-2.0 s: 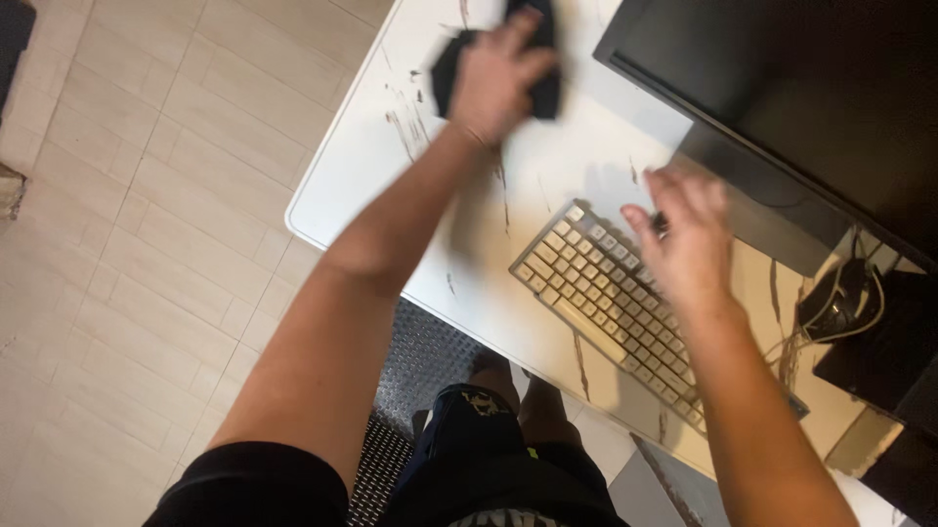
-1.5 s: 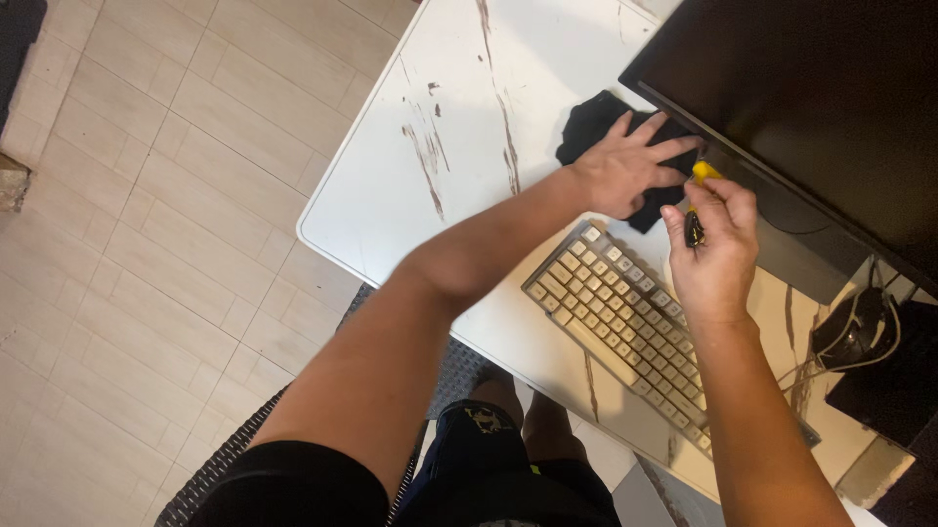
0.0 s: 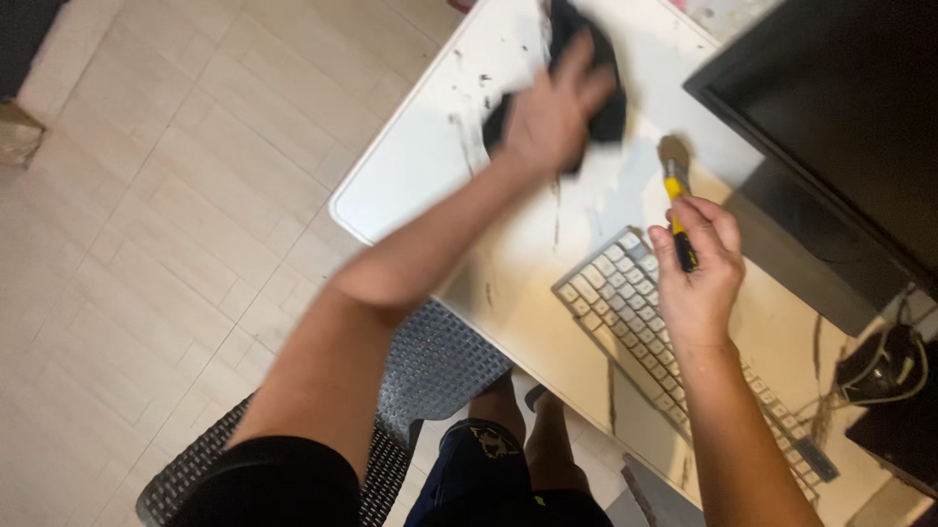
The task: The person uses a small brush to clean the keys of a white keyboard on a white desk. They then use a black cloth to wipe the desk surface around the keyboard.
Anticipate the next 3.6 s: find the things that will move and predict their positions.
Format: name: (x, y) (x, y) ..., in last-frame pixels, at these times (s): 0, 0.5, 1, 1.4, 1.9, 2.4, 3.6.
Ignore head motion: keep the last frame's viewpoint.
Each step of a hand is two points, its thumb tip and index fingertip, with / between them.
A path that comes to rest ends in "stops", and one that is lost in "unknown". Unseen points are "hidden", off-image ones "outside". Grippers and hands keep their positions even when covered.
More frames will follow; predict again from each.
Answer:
black cloth: (569, 91) (420, 42) (451, 106) (432, 186) (399, 147) (399, 147) hidden
small brush with yellow and black handle: (676, 196) (679, 207) (683, 236) (671, 252) (776, 403) (786, 461) (685, 382)
left hand: (569, 110)/(601, 62) (433, 27)/(426, 7) (460, 136)/(463, 76) (435, 222)/(441, 171) (584, 338)/(619, 251) (586, 353)/(688, 266) (565, 311)/(568, 261)
right hand: (653, 228)/(673, 200) (657, 245)/(675, 215) (657, 262)/(677, 235) (653, 283)/(670, 255) (834, 429)/(809, 416) (836, 494)/(818, 470) (685, 365)/(690, 365)

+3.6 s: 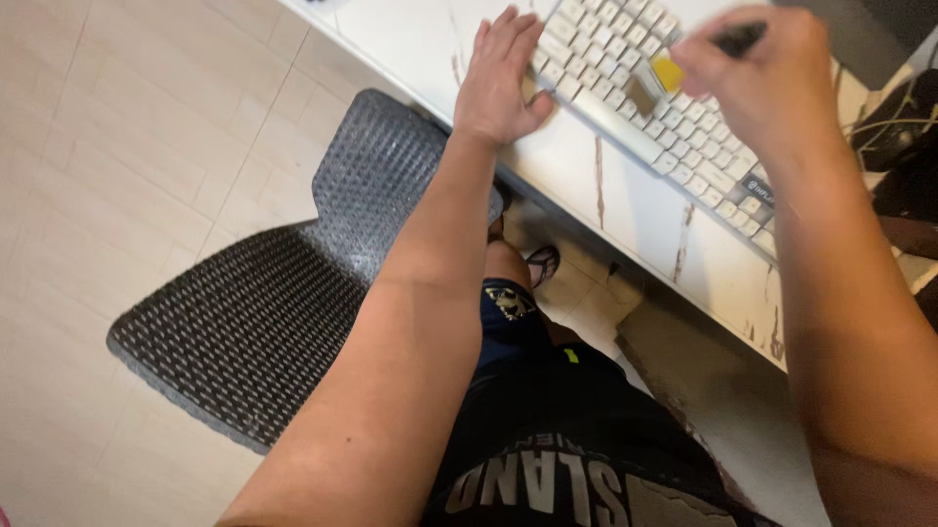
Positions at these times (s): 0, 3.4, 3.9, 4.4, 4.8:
small brush with yellow and black handle: (677, 69) (657, 96) (688, 91) (665, 109) (691, 81)
right hand: (676, 44)/(681, 48) (659, 80)/(663, 72) (687, 96)/(690, 87) (672, 126)/(687, 107) (700, 91)/(707, 91)

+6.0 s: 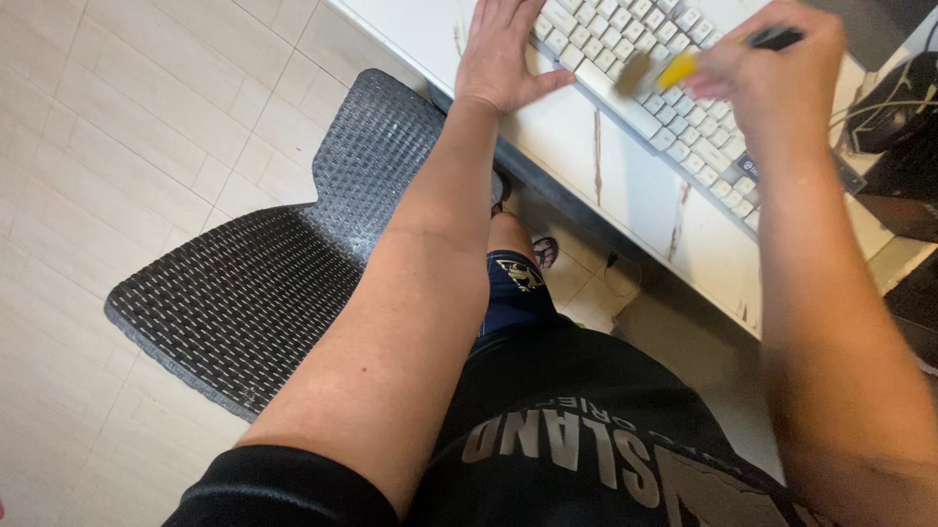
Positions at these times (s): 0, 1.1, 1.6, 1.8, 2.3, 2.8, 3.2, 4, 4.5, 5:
small brush with yellow and black handle: (686, 66) (683, 28) (672, 37) (686, 37) (710, 41) (713, 29) (697, 48) (722, 38) (708, 8) outside
left hand: (565, 77)/outside (566, 79)/outside (563, 76)/outside (560, 72)/outside (574, 74)/outside (567, 77)/outside (573, 76)/outside (589, 77)/outside stops
right hand: (720, 45)/(721, 43) (720, 19)/(727, 6) (717, 21)/(709, 22) (714, 41)/(717, 33) (738, 28)/(746, 29) (735, 22)/(744, 23) (716, 42)/(728, 43) (736, 36)/(754, 34) outside outside

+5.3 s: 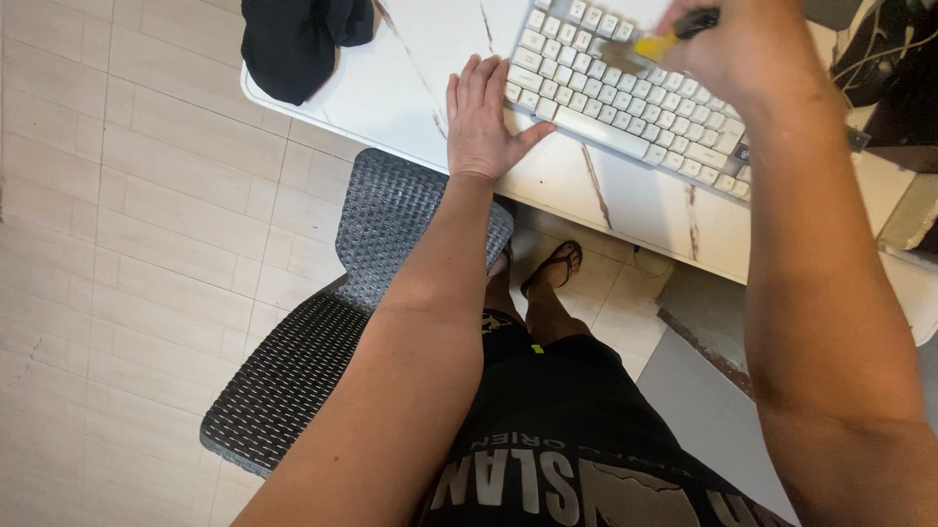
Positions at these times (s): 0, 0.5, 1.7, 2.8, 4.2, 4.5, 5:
small brush with yellow and black handle: (657, 45) (663, 18) (600, 43) (574, 44) (618, 106) (602, 116) (653, 161)
left hand: (557, 131)/(501, 60) (557, 129)/(501, 61) (554, 128)/(500, 62) (553, 127)/(499, 60) (506, 97)/(505, 62) stops
right hand: (650, 57)/(659, 31) outside (618, 29)/(629, 4) (578, 67)/(584, 40) (636, 109)/(645, 104) (615, 121)/(625, 114) (662, 182)/(672, 165)

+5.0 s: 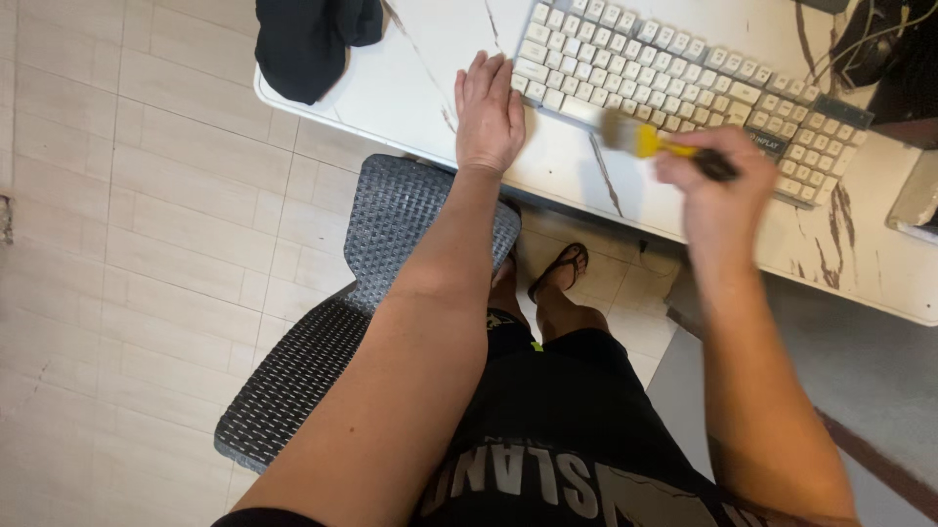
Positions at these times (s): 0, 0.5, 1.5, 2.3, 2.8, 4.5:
small brush with yellow and black handle: (657, 143) (712, 151) (764, 153) (757, 141) (756, 146) (847, 215)
left hand: (513, 91)/(506, 59) (525, 103)/(505, 57) (538, 113)/(501, 52) (541, 112)/(502, 53) (543, 112)/(506, 55) (526, 89)/(499, 67)
right hand: (666, 164)/(675, 146) (724, 158)/(735, 152) (777, 153)/(790, 142) (783, 143)/(794, 135) (774, 134)/(789, 129) (826, 239)/(843, 233)

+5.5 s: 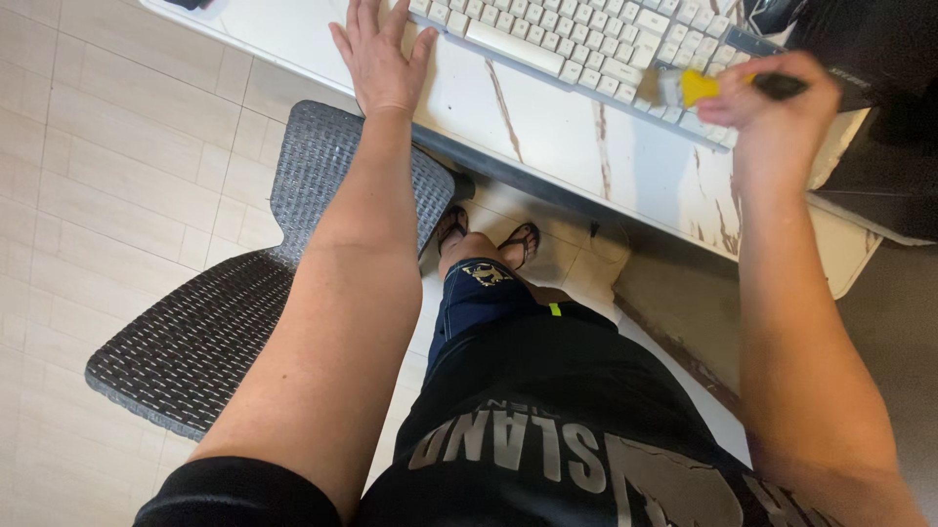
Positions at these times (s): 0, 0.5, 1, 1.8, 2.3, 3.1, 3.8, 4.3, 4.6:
small brush with yellow and black handle: (706, 88) (702, 67) (721, 81) (779, 63) (731, 106) (791, 77) (777, 127) (762, 121) (752, 136)
left hand: (431, 34)/outside (432, 37)/outside (430, 36)/outside (425, 38)/(399, 4) (425, 36)/(400, 1) (422, 34)/outside (599, 127)/(615, 65) (605, 123)/(628, 96) (604, 124)/(626, 98)
right hand: (737, 67)/(748, 68) (727, 50)/(734, 41) (735, 68)/(744, 62) (802, 62)/(826, 52) (772, 77)/(776, 77) (802, 82)/(804, 80) (803, 134)/(816, 127) (794, 99)/(798, 95) (781, 114)/(790, 107)

